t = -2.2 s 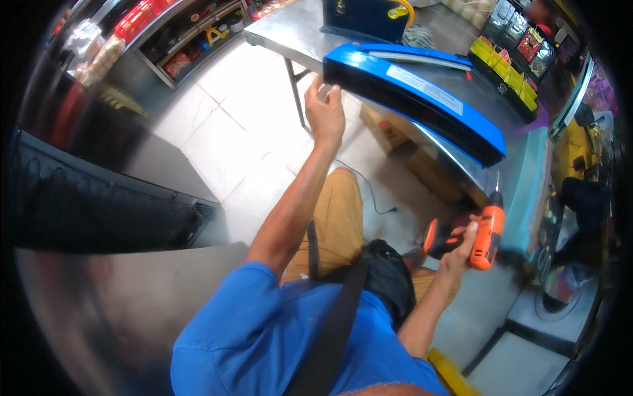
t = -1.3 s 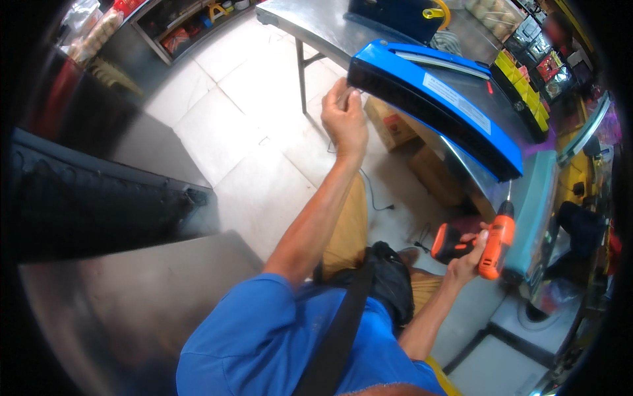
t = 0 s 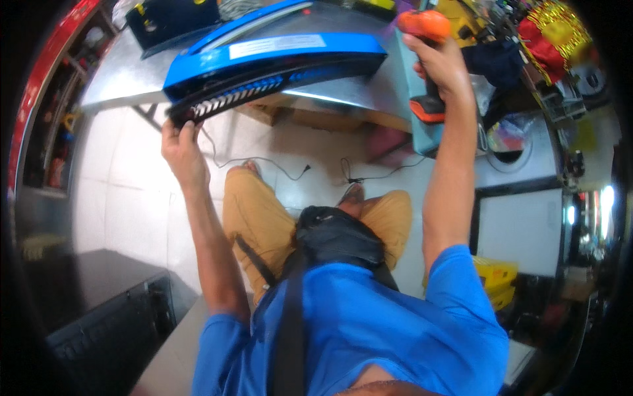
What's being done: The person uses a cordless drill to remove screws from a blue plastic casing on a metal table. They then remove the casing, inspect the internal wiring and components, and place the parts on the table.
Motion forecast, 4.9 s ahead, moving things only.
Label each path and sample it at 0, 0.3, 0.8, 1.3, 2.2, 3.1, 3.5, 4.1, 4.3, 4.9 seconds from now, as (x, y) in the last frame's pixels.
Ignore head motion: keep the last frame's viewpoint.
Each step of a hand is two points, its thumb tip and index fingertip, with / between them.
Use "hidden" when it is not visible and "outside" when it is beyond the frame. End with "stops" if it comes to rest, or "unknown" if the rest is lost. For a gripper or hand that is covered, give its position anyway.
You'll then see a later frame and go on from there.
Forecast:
orange cordless drill: (426, 45) (392, 12) (392, 16) (404, 20) (409, 132) (410, 123) (414, 118) (414, 124) stops
blue heat sealer casing: (272, 53) (272, 53) (272, 53) (272, 53) (266, 46) (265, 45) (266, 44) (268, 43) (269, 43) (281, 40)
black vented cover plate: (272, 85) (285, 79) (282, 84) (278, 74) (266, 74) (268, 78) (273, 80) (271, 75) (278, 73) (303, 56)
left hand: (187, 121)/(182, 109) (195, 115)/(194, 105) (180, 129)/(179, 123) (176, 111)/(179, 104) (156, 79)/(164, 71) (158, 83)/(162, 72) (161, 82)/(162, 71) (152, 81)/(160, 73) (163, 72)/(171, 73) (187, 39)/(194, 44)
right hand: (400, 37)/(408, 30) (383, 24)/(385, 12) (391, 32)/(386, 4) (403, 34)/(399, 8) (395, 124)/(397, 114) (399, 112)/(396, 109) (403, 108)/(400, 105) (402, 117)/(400, 110) (404, 117)/(403, 111) (397, 118)/(408, 108)

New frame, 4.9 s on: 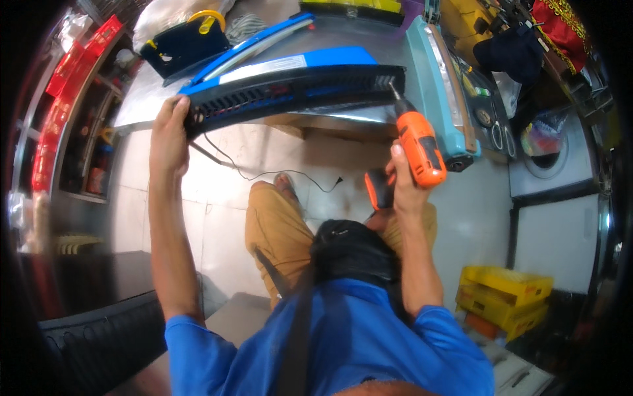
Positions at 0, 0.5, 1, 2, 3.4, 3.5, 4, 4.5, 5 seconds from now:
orange cordless drill: (413, 153) (422, 157) (411, 154) (436, 102) (331, 31) (333, 33) (339, 36) (341, 38) (305, 35)
black vented cover plate: (295, 91) (289, 16) (332, 15) (340, 18) hidden hidden (292, 10) stops
left hand: (182, 97)/(192, 97) (200, 23)/(209, 26) (252, 0)/(253, 6) outside (255, 230)/(245, 223) (260, 227)/(250, 220) (250, 256)/(245, 253) (208, 294)/(210, 292) (111, 197)/(114, 198)
right hand: (394, 147)/(410, 132) (399, 153)/(418, 130) (395, 159)/(404, 136) (414, 101)/(418, 90) (333, 40)/(337, 30) (332, 40)/(334, 28) (339, 45)/(342, 28) (341, 42)/(346, 29) (102, 167)/(113, 161)

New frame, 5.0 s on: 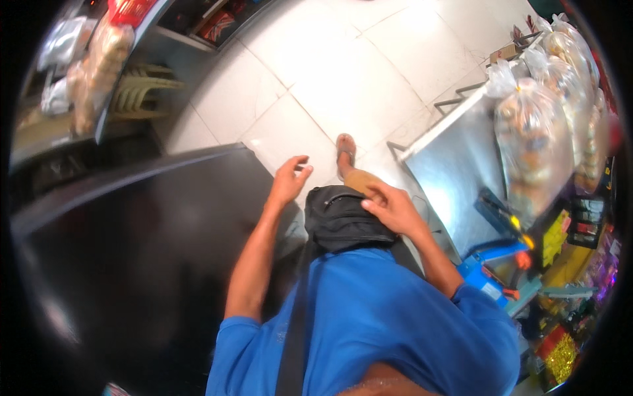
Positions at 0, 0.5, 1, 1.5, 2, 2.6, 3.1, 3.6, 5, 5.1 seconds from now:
small metal screw: hidden hidden hidden hidden hidden hidden hidden (422, 267) (510, 285) (511, 284)
left hand: (311, 170)/(305, 160) (323, 93)/(320, 90) (322, 42)/(322, 44) (335, 39)/(333, 39) (336, 41)/(334, 44) (331, 68)/(331, 68) (363, 179)/(365, 176) (419, 266)/(425, 265) (429, 297)/(426, 288) (427, 297)/(425, 288)
right hand: (365, 202)/(371, 184) (349, 93)/(364, 93) (341, 87)/(366, 76) (350, 70)/(375, 62) (344, 64)/(371, 65) (339, 66)/(335, 71) (362, 184)/(356, 181) (424, 274)/(422, 270) (508, 286)/(511, 286) (508, 286)/(511, 286)

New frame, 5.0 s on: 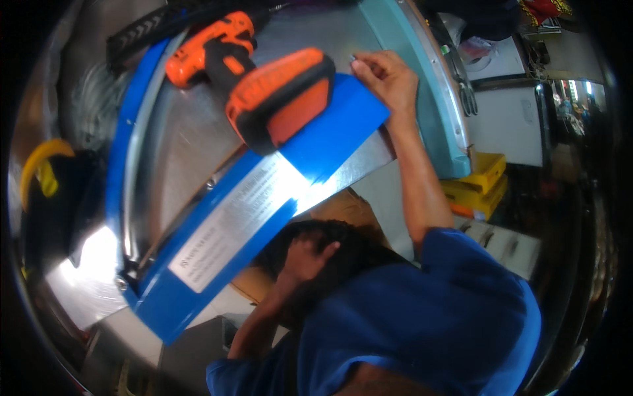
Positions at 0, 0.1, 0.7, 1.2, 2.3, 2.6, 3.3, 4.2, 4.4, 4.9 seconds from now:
orange cordless drill: (242, 74) (242, 74) (242, 74) (242, 74) (227, 52) (187, 53) stops
blue heat sealer casing: (257, 193) (257, 193) (212, 200) (214, 179) (223, 223) (220, 280) (220, 319) (202, 296) (204, 291) (201, 282)
left hand: (334, 245)/(321, 239) (336, 244)/(324, 237) (170, 316)/(142, 308) (162, 317)/(121, 278) (225, 381)/(177, 352) outside/(163, 369) outside/(165, 360) (171, 389)/(176, 351) (174, 390)/(175, 349) (172, 389)/(163, 334)
right hand: (355, 63)/(359, 56) (355, 63)/(361, 53) (355, 85)/(352, 44) (328, 82)/(325, 43) (264, 68)/(253, 10) (327, 194)/(266, 133) (339, 116)/(318, 86) (265, 79)/(262, 71) (266, 78)/(257, 75) (262, 78)/(254, 68)

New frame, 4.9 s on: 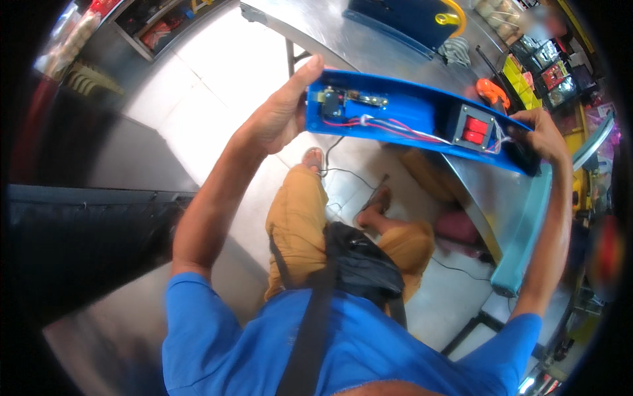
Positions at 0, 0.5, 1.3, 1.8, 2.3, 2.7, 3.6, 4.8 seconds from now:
left hand: (314, 57)/(343, 79) (316, 66)/(343, 77) (312, 68)/(339, 73) (316, 75)/(341, 71) (321, 73)/(341, 66) (325, 68)/(345, 66) (315, 56)/(339, 64) (310, 57)/(328, 46)
right hand: (511, 132)/(508, 129) (510, 136)/(508, 130) (516, 142)/(515, 134) (517, 151)/(513, 138) (513, 148)/(509, 136) (509, 143)/(507, 137) (507, 138)/(507, 136) (491, 165)/(497, 138)

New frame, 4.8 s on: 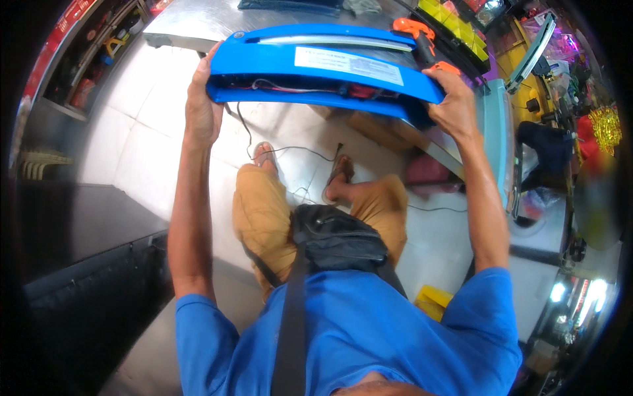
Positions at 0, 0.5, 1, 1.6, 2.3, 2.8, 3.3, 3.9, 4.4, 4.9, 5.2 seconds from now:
blue heat sealer casing: (328, 75) (337, 83) (338, 91) (338, 73) (284, 39) (295, 36) stops
teal heat sealer: (497, 139) (497, 139) (497, 139) (497, 139) (497, 139) (497, 139) (493, 156) (485, 213) (479, 206) (480, 202) (478, 209)
left hand: (204, 64)/(225, 45) (200, 86)/(187, 78) (250, 98)/(252, 97) (275, 77)/(285, 81) (241, 46)/(250, 60) (297, 86)/(300, 88) (458, 188)/(452, 183) (493, 204)/(487, 207) (491, 230)/(475, 206) (480, 216)/(467, 192) (472, 204)/(464, 195)
right hand: (429, 98)/(427, 71) (416, 110)/(427, 80) (403, 120)/(420, 96) (421, 105)/(424, 81) (363, 59)/(382, 34) (457, 196)/(487, 175) (473, 204)/(501, 202) (470, 289)/(492, 278) (483, 300)/(486, 269) (491, 285)/(484, 260) (492, 279)/(483, 254)

